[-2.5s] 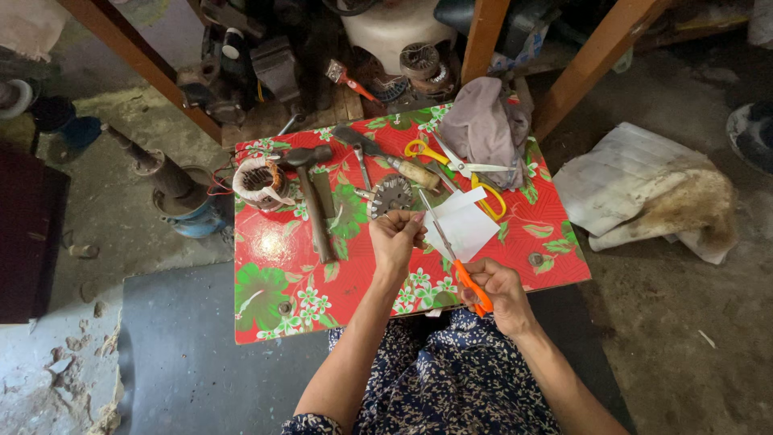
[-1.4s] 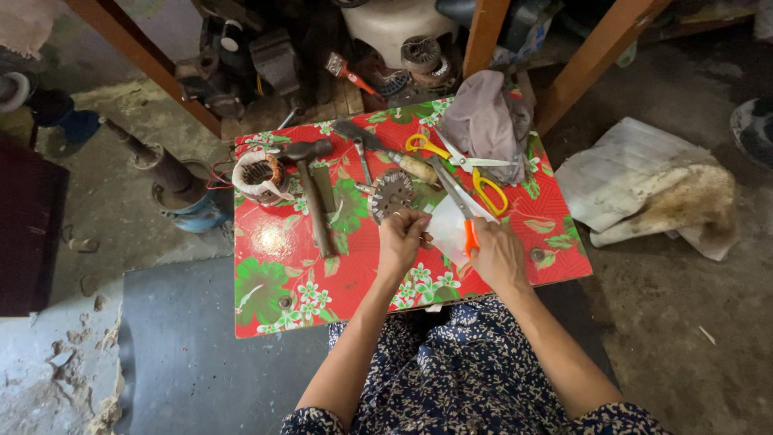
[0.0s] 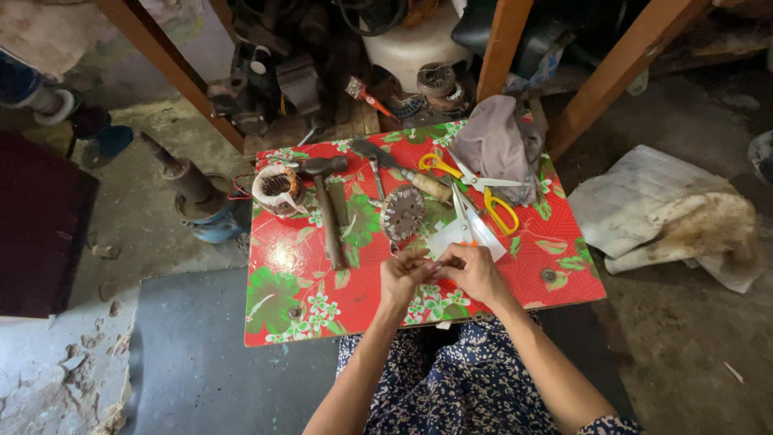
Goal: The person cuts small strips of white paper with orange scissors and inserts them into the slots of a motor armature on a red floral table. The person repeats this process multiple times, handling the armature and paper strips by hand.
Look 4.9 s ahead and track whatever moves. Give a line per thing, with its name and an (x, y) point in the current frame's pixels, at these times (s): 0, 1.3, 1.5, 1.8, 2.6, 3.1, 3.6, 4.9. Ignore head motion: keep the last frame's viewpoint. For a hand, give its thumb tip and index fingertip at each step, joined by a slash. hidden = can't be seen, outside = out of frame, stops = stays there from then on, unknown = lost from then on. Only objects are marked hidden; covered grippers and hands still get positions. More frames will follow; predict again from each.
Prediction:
small white paper piece: (436, 265) (423, 254) (409, 243) (397, 205) (390, 200) (389, 202) (388, 207) hidden
left hand: (430, 265)/(428, 253) (418, 253)/(421, 252) (404, 248)/(409, 248) (412, 240)/(366, 219) (400, 228)/(388, 229) (399, 229)/(387, 230) (404, 227)/(390, 228) (404, 231)/(379, 198)
right hand: (438, 268)/(439, 265) (425, 259)/(424, 259) (416, 247)/(414, 246) (403, 205)/(402, 202) (397, 200)/(398, 199) (396, 203)/(396, 201) (397, 203)/(400, 198) (406, 220)/(400, 201)

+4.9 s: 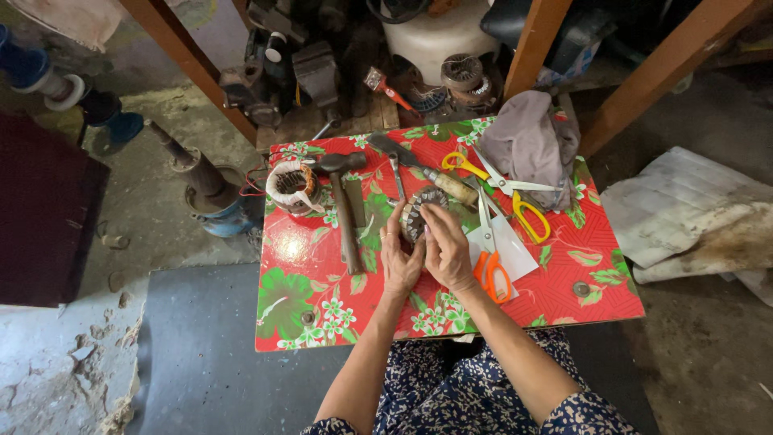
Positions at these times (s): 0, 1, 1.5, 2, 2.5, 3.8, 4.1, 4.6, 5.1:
left hand: (425, 237)/(401, 201) (411, 232)/(397, 202) (396, 207)/(407, 204) (395, 207)/(406, 207) (392, 198)/(407, 208) (389, 199)/(405, 207) (391, 197)/(406, 209) (372, 203)/(387, 197) (430, 208)/(404, 188)
right hand: (430, 226)/(424, 206) (430, 228)/(429, 206) (429, 228)/(425, 204) (431, 230)/(423, 205) (430, 231)/(422, 205) (425, 228)/(421, 205) (425, 228)/(422, 205) (426, 225)/(436, 202) (444, 219)/(455, 199)

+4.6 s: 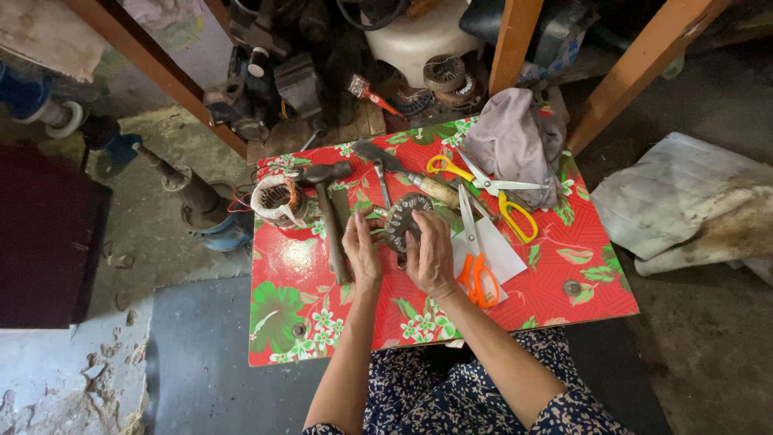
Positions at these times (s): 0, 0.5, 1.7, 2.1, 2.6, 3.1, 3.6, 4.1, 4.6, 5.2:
slotted metal motor armature: (407, 220) (408, 219) (420, 215) (419, 215) (420, 210) (421, 211) (422, 210) (422, 209) (419, 209) (416, 216)
small white paper piece: hidden hidden hidden hidden hidden hidden hidden (411, 201) (411, 204) (436, 227)
left hand: (357, 214)/(373, 207) (416, 215)/(390, 197) (418, 212)/(375, 194) (418, 213)/(402, 205) (413, 217)/(404, 204) (416, 214)/(407, 203) (417, 214)/(406, 206) (413, 212)/(405, 207) (412, 213)/(405, 206) (414, 245)/(393, 216)
right hand: (410, 233)/(417, 211) (428, 227)/(438, 206) (440, 222)/(451, 202) (436, 222)/(446, 201) (426, 224)/(436, 208) (432, 217)/(433, 211) (430, 220)/(433, 209) (415, 203)/(421, 206) (414, 202)/(421, 203) (443, 224)/(449, 225)

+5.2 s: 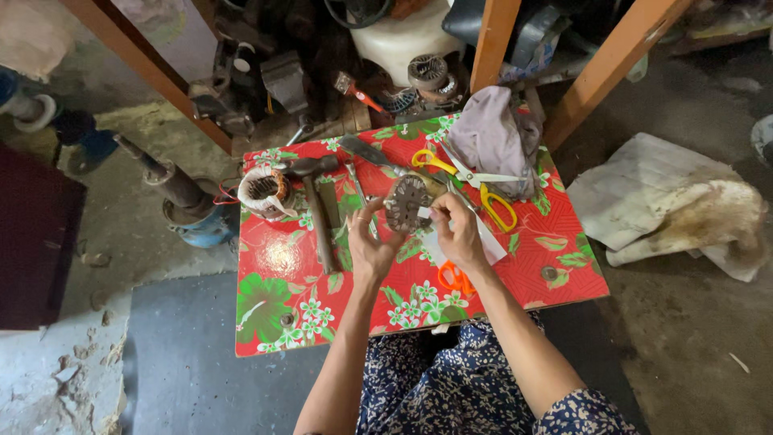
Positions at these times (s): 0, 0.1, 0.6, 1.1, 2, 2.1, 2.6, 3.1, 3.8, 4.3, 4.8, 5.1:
small white paper piece: (425, 213) (431, 217) (473, 213) hidden hidden hidden (447, 236) stops
long white paper strip: (481, 226) (481, 226) (481, 226) (481, 226) (479, 233) (481, 232) (454, 254) (454, 220) (450, 223) (454, 224) (452, 225) (461, 221)
left hand: (404, 230)/(384, 202) (403, 237)/(389, 208) (423, 239)/(425, 243) (425, 247)/(425, 254) (430, 242)/(430, 247) (429, 238)/(431, 245) (440, 234)/(440, 244) (442, 238)/(440, 243) (439, 241)/(439, 239) (441, 245)/(441, 240) (440, 247)/(438, 237) (445, 252)/(440, 239)
right hand: (433, 210)/(438, 211) (438, 213)/(442, 215) (477, 219)/(474, 218) (489, 257)/(492, 248) (488, 260)/(494, 259) (490, 249)/(495, 246) (454, 246)/(455, 237) (455, 234)/(460, 225) (452, 236)/(453, 225) (446, 243)/(451, 234) (445, 239)/(453, 229) (452, 233)/(463, 224)

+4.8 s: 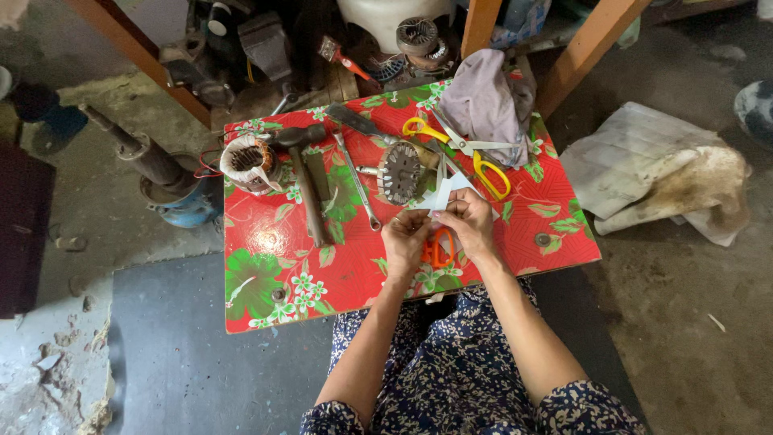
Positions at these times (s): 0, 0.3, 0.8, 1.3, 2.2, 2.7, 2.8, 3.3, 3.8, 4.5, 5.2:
long white paper strip: (443, 197) (452, 192) (458, 196) (460, 202) (453, 203) (454, 201) (454, 201) (455, 201) (454, 202) (452, 203) (448, 204)
left hand: (431, 220)/(428, 211) (436, 225)/(431, 212) (435, 213)/(436, 216) (434, 214)/(434, 219) (425, 212)/(428, 211) stops
right hand: (436, 212)/(443, 202) (442, 205)/(453, 196) (442, 206)/(453, 194) (441, 208)/(451, 202) (438, 213)/(451, 190) (437, 212)/(456, 189) (436, 211)/(457, 188) (435, 210)/(457, 186) (435, 212)/(457, 187) (435, 212)/(455, 188) (430, 233)/(455, 215)

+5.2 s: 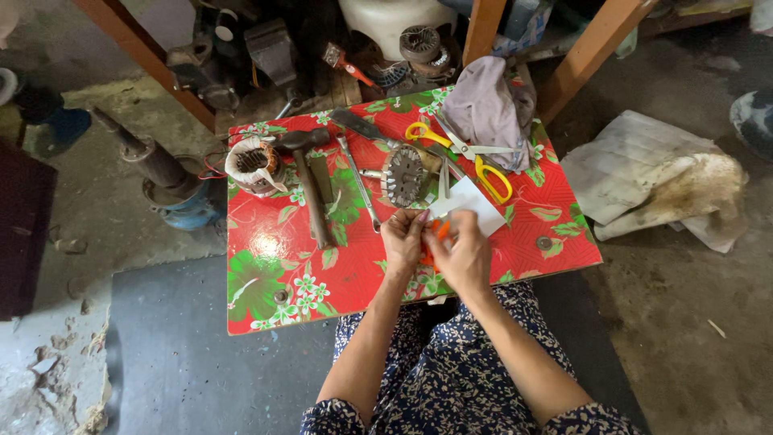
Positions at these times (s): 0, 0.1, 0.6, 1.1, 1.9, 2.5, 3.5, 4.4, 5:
orange-handled scissors: (441, 220) (441, 220) (441, 220) (441, 220) (440, 218) (468, 242) (455, 248) stops
right hand: (431, 235)/(455, 216) (440, 220)/(466, 204) (434, 218)/(457, 190) (438, 217)/(462, 192) (431, 250)/(450, 227) (482, 260)/(479, 238) (465, 266)/(459, 262) stops

